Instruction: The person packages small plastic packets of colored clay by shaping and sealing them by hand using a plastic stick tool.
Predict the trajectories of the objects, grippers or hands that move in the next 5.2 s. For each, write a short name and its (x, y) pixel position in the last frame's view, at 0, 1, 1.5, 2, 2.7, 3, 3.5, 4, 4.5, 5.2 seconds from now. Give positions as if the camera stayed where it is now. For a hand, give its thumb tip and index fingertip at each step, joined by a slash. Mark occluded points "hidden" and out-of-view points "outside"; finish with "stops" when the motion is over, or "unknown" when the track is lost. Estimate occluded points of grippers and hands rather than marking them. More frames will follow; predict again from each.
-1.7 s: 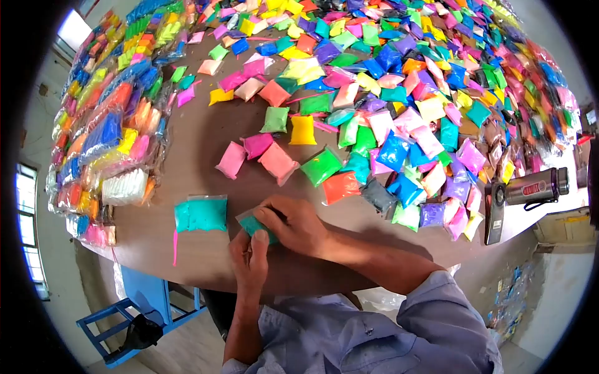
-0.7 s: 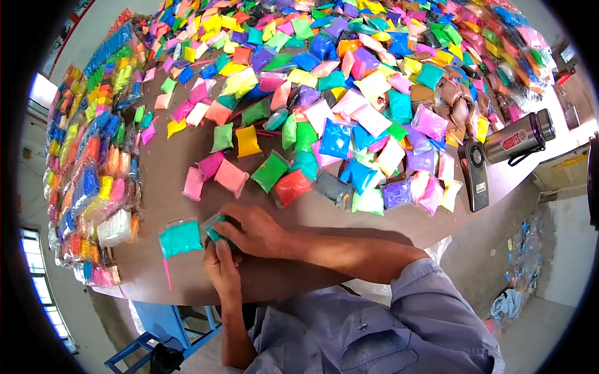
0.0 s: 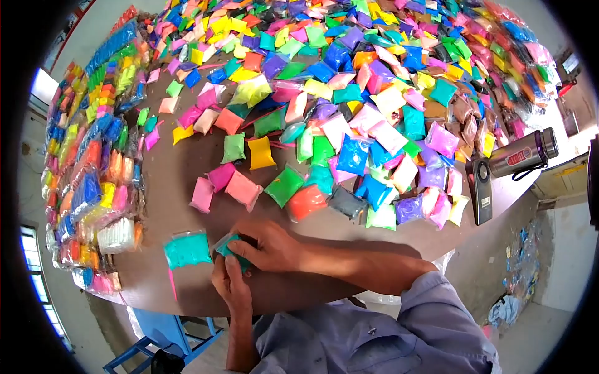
teal clay packet: (232, 251) (243, 263) (238, 258) (234, 255) (229, 249) (230, 247) (233, 252) (238, 257) (244, 259) (237, 254)
left hand: (228, 255)/(237, 250) (227, 254)/(231, 256) (234, 255)/(238, 250) (240, 258)/(245, 255) (236, 256)/(245, 261) (244, 258)/(249, 257) (237, 255)/(243, 251) (233, 254)/(235, 249) (228, 252)/(233, 254) (237, 253)/(242, 248)

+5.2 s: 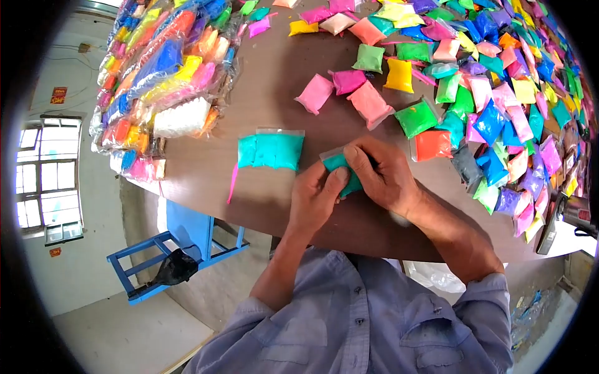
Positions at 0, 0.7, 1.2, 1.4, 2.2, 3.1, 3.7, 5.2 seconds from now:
teal clay packet: (343, 171) (345, 159) (346, 157) (345, 157) (342, 171) (347, 178) stops
left hand: (344, 171)/(348, 166) (354, 178)/(352, 181) (351, 176)/(351, 179) (352, 176)/(351, 178) (339, 169)/(340, 173) (327, 164)/(332, 162) (330, 164)/(335, 167) (333, 193)/(335, 182)
right hand: (350, 154)/(350, 156) (351, 151)/(354, 151) (352, 148)/(352, 149) (351, 151)/(351, 155) (348, 159)/(348, 160) (350, 159)/(349, 158) (346, 164)/(347, 162) (357, 186)/(359, 176)

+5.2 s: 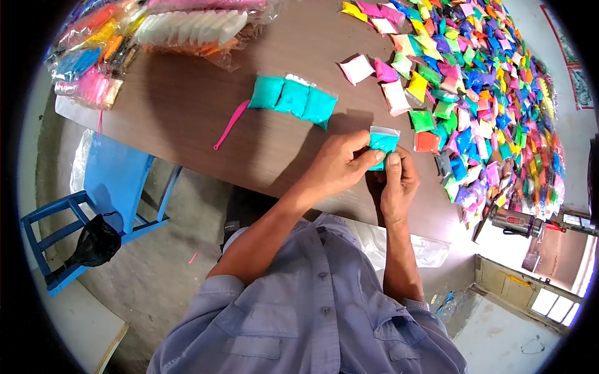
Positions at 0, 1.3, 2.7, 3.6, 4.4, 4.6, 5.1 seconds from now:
teal clay packet: (382, 147) (395, 154) (386, 160) (379, 160) (379, 166) (375, 168) (368, 173)
left hand: (383, 156)/(377, 147) (382, 158)/(380, 146) (298, 154)/(306, 175) (137, 164)/(166, 149) (345, 161)/(339, 154) (372, 159)/(367, 156) (369, 159)/(364, 159)
right hand: (390, 156)/(385, 149) (402, 156)/(391, 152) (398, 158)/(392, 154) (395, 155)/(387, 154) (393, 158)/(385, 156) (390, 160)/(383, 158) (376, 162)/(374, 162)

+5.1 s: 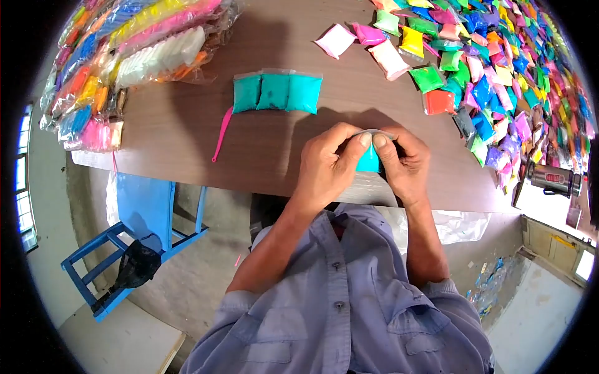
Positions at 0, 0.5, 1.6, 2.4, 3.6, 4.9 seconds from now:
teal clay packet: (370, 152) (371, 145) (367, 138) (375, 129) (365, 153) (364, 151)
left hand: (365, 136)/(362, 137) (363, 138)/(356, 145) (361, 141)/(357, 137) (361, 145)/(360, 134) (363, 141)/(359, 142) (356, 140)/(351, 142)

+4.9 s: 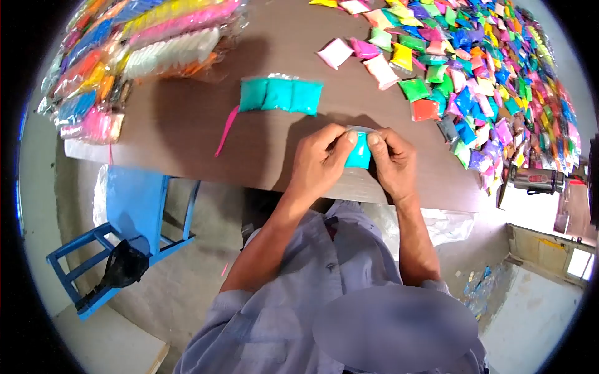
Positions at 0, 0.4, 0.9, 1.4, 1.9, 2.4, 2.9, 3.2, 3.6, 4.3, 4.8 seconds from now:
teal clay packet: (359, 149) (358, 145) (359, 141) (364, 136) (371, 138) (367, 145) (362, 150) (360, 149) (360, 151) (365, 138) (370, 133)
left hand: (354, 137)/(348, 141) (359, 145)/(349, 144) (358, 147)/(353, 140) (361, 147)/(359, 131) (363, 141)/(360, 131) (360, 142)/(355, 132) (357, 141)/(353, 138) (357, 136)/(352, 135) (357, 141)/(352, 142) (366, 149)/(361, 140) (363, 148)/(360, 137)
right hand: (370, 138)/(365, 142) (367, 138)/(366, 139) (367, 134)/(364, 140) (367, 134)/(370, 144) (374, 134)/(372, 134) (372, 139)/(369, 137) (367, 142)/(368, 140) (370, 138)/(369, 140) (368, 137)/(366, 140) (378, 129)/(373, 129) (381, 127)/(375, 127)

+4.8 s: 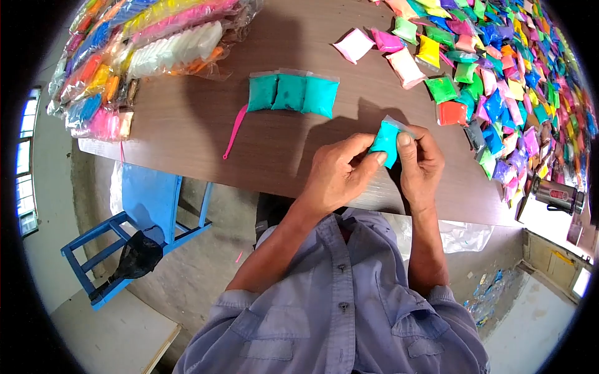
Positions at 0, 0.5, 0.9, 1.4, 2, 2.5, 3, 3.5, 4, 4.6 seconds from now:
teal clay packet: (389, 141) (379, 148) (380, 154) (376, 162) (371, 173) (372, 170) (371, 168) (370, 177) stops
pink plastic stick tool: (235, 131) (235, 131) (235, 131) (235, 131) (235, 131) (219, 131) (297, 163) (355, 163) (353, 165) (361, 140)
left hand: (381, 157)/(379, 144) (379, 157)/(375, 145) (382, 151)/(377, 145) (375, 148)/(371, 150) (242, 141)/(232, 134) (212, 141)/(211, 141) (285, 173)/(282, 175) (348, 176)/(350, 165) (348, 176)/(350, 169) (359, 149)/(356, 148)
right hand: (402, 135)/(396, 133) (395, 141)/(392, 137) (394, 144)/(390, 142) (385, 150)/(385, 149) (377, 160)/(381, 159) (386, 190)/(396, 170) (374, 197)/(379, 178) (373, 203)/(379, 187) stops

